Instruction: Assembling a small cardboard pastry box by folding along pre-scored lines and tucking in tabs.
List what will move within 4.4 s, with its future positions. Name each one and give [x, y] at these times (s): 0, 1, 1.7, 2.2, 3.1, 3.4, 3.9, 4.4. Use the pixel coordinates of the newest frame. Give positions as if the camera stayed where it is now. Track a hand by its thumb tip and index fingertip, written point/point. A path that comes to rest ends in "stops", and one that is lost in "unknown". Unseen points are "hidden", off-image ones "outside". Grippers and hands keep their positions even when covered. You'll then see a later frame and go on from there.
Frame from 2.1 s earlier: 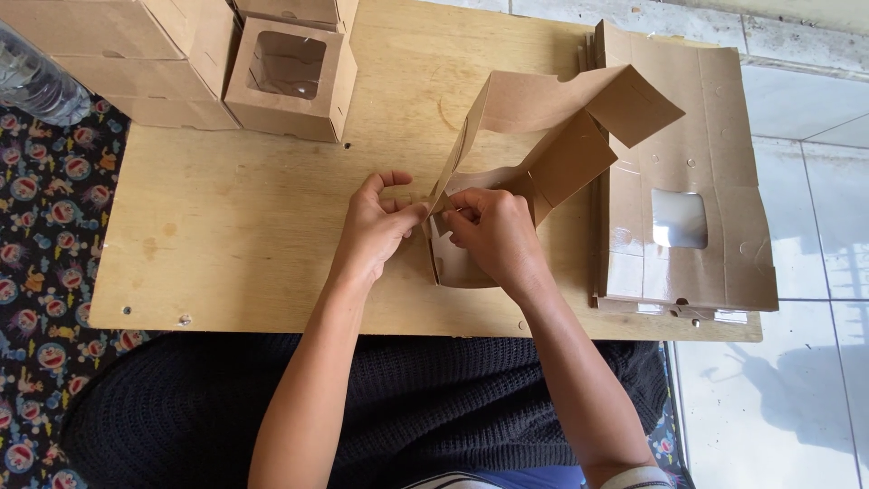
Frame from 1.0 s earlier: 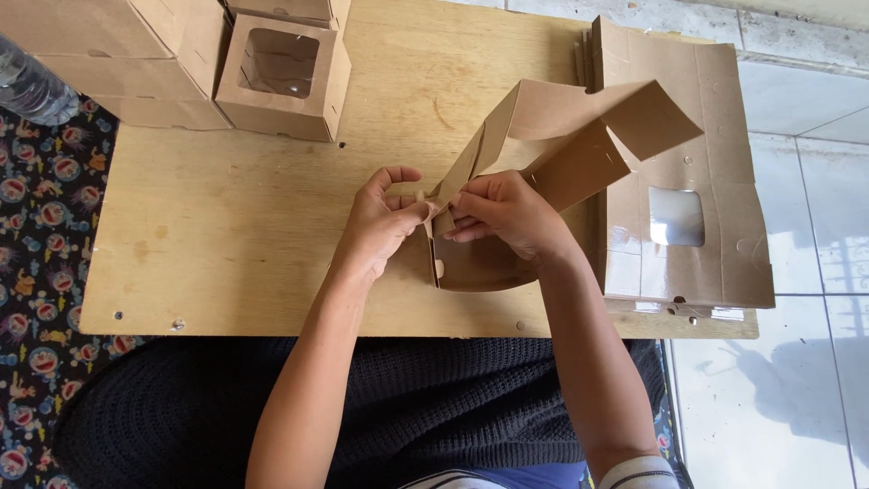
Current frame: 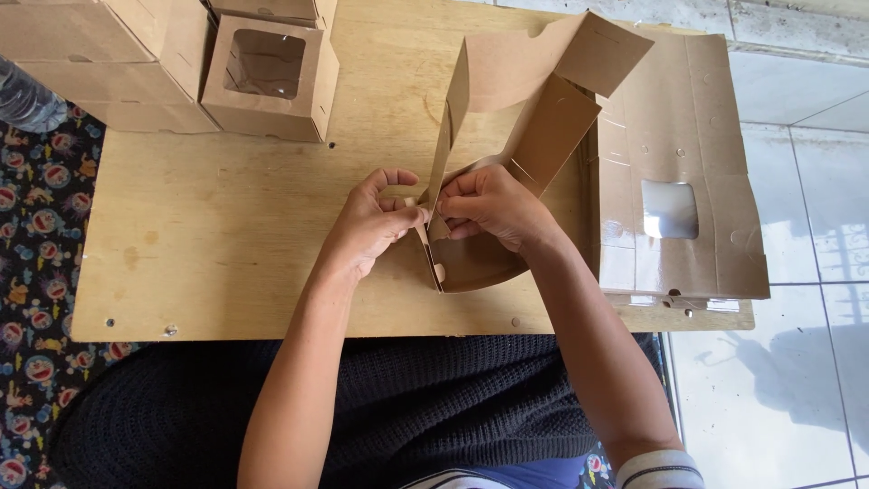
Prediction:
brown cardboard pastry box with window: [505, 160] [491, 158] [472, 154] [470, 156] [476, 158] [473, 158] [475, 160] [455, 160]
left hand: [425, 218]/[417, 181] [414, 213]/[420, 217] [422, 212]/[424, 220] [419, 221]/[426, 229] [434, 222]/[430, 237] [429, 221]/[423, 245] [507, 223]/[519, 226] [536, 172]/[534, 188]
right hand: [438, 211]/[436, 209] [438, 207]/[441, 209] [440, 214]/[437, 218] [449, 218]/[448, 225] [454, 223]/[453, 235] [575, 180]/[561, 183] [531, 223]/[532, 221] [526, 231]/[525, 236]

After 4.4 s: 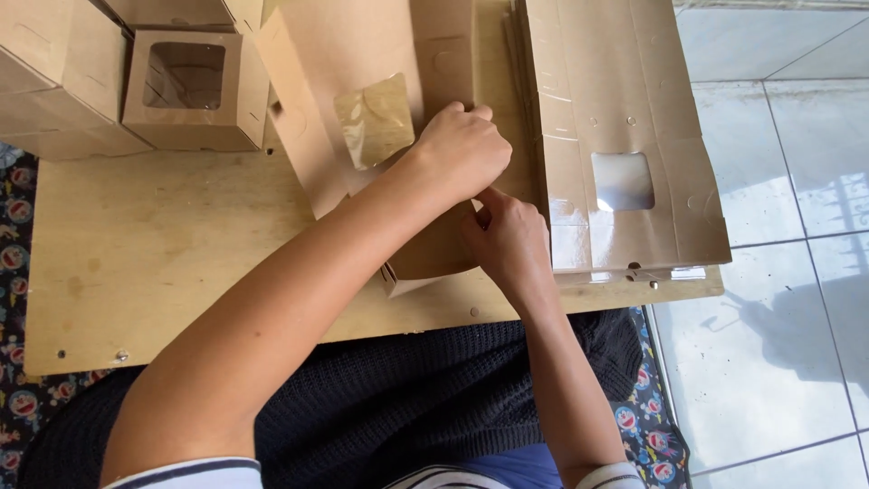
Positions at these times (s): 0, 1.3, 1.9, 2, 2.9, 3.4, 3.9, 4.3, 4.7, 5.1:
brown cardboard pastry box with window: [394, 152] [401, 149] [399, 157] [399, 156] [398, 159] [398, 161] [407, 161] [401, 160] [406, 152] [412, 155]
left hand: [480, 156]/[482, 172] [450, 188]/[449, 163] [442, 199]/[444, 188] [436, 203]/[443, 187] [435, 208]/[445, 195] [433, 209]/[441, 198] [444, 211]/[455, 197] [444, 193]/[457, 190] [445, 197]/[453, 193] [451, 196]/[457, 192]
right hand: [470, 218]/[471, 223] [465, 197]/[468, 194] [459, 200]/[467, 223] [460, 199]/[467, 220] [446, 205]/[456, 222] [458, 203]/[462, 212] [457, 206]/[463, 209] [455, 198]/[463, 208] [478, 196]/[478, 209] [475, 191]/[478, 202]

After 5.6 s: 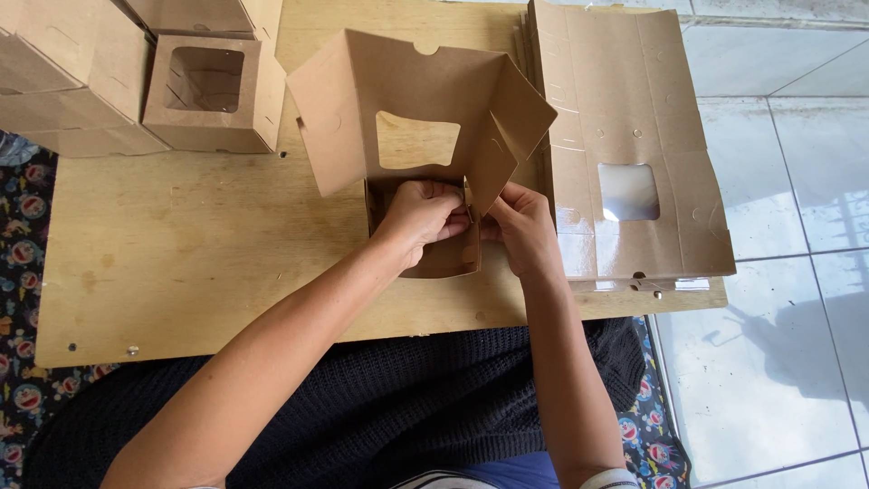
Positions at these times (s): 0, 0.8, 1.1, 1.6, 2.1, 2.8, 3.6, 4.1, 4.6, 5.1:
brown cardboard pastry box with window: [420, 162] [420, 161] [419, 160] [422, 156] [422, 155] [424, 154] [439, 180] [445, 178] [436, 187] [436, 179]
left hand: [467, 197]/[468, 197] [463, 190]/[467, 191] [461, 188]/[464, 188] [461, 189]/[463, 191] [459, 204]/[462, 209] [373, 201]/[344, 184] [353, 187]/[362, 191] [341, 176]/[344, 154] [354, 165]/[365, 155] [365, 174]/[368, 160]
right hand: [473, 187]/[469, 200] [465, 190]/[465, 204] [459, 186]/[461, 201] [464, 188]/[464, 199] [466, 197]/[471, 202] [482, 201]/[480, 204] [500, 180]/[537, 170] [348, 129]/[362, 28] [395, 186]/[394, 183] [403, 187]/[407, 195]

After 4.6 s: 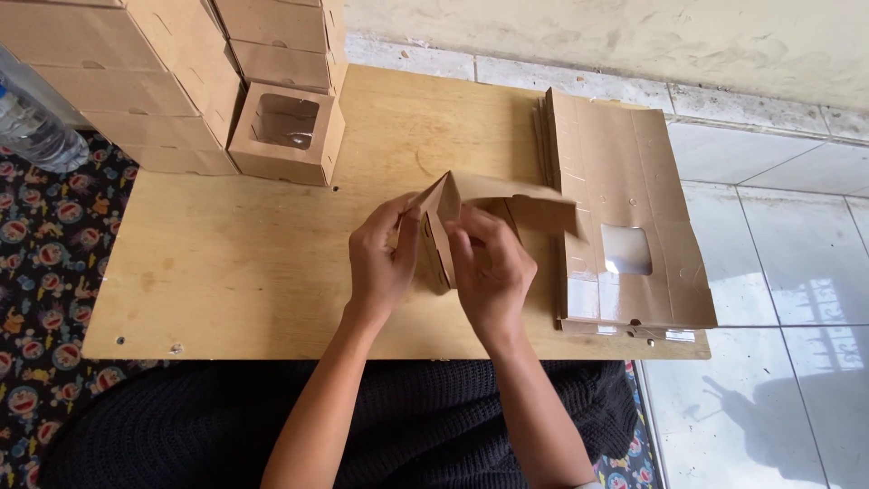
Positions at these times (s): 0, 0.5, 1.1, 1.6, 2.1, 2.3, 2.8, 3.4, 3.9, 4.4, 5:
brown cardboard pastry box with window: [486, 228] [483, 222] [476, 202] [474, 198] [474, 196] [472, 196] [477, 200] [481, 203] [498, 217] stops
left hand: [418, 205]/[428, 198] [428, 213]/[431, 202] [444, 225]/[443, 220] [453, 228]/[450, 223] [456, 229]/[457, 224] [456, 227]/[456, 223] [452, 222]/[450, 218] [454, 219]/[453, 218] [461, 226]/[462, 222] [444, 222]/[440, 215] [450, 203]/[450, 206]
right hand: [455, 224]/[456, 221] [452, 227]/[454, 234] [455, 225]/[458, 220] [461, 228]/[463, 211] [463, 223]/[470, 217] [463, 226]/[470, 219] [460, 229]/[467, 227] [464, 231]/[465, 232] [466, 232]/[472, 234] [463, 210]/[466, 225] [462, 200]/[470, 240]

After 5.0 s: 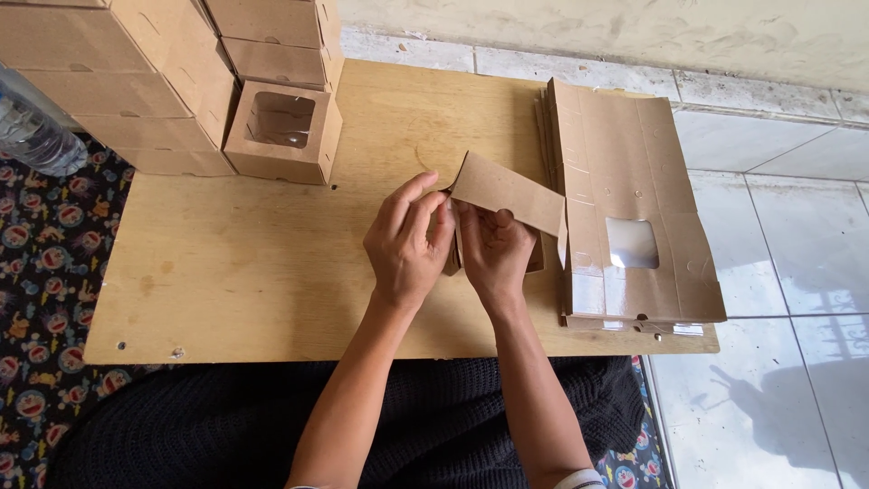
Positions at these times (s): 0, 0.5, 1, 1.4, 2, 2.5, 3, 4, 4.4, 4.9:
brown cardboard pastry box with window: [497, 213] [496, 216] [497, 216] [499, 215] [483, 216] [481, 220] [485, 218] [473, 195] [482, 193] [484, 194]
left hand: [444, 198]/[444, 201] [435, 199]/[440, 209] [443, 200]/[449, 179] [453, 206]/[462, 162] [430, 183]/[433, 174] [433, 236]/[409, 230] [553, 225]/[531, 231] [482, 215]/[492, 216] [501, 210]/[503, 215] [507, 212]/[515, 211]
right hand: [457, 195]/[466, 235] [451, 199]/[451, 234] [459, 192]/[453, 210] [471, 206]/[474, 247] [466, 222]/[452, 225] [530, 251]/[570, 243] [511, 229]/[547, 200] [529, 208]/[534, 206] [518, 211]/[522, 209] [524, 209]/[523, 209]

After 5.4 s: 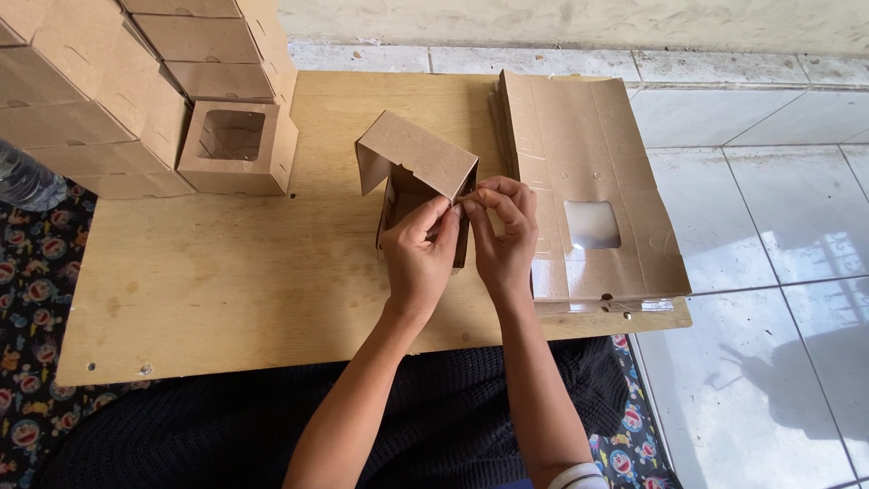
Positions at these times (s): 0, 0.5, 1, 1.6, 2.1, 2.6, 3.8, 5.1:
brown cardboard pastry box with window: [422, 190] [426, 192] [426, 192] [430, 191] [427, 200] [430, 201] [440, 223] [449, 230]
left hand: [454, 207]/[460, 198] [458, 212]/[463, 209] [461, 214]/[465, 206] [455, 213]/[466, 207] [460, 214]/[472, 213] [462, 216]/[467, 222] [484, 216]/[471, 224] [403, 250]/[355, 214]
right hand: [468, 201]/[466, 201] [470, 203]/[467, 205] [474, 202]/[467, 204] [474, 203]/[474, 207] [485, 209]/[489, 201] [490, 212]/[492, 203] [486, 221]/[495, 209] [485, 203]/[494, 199]

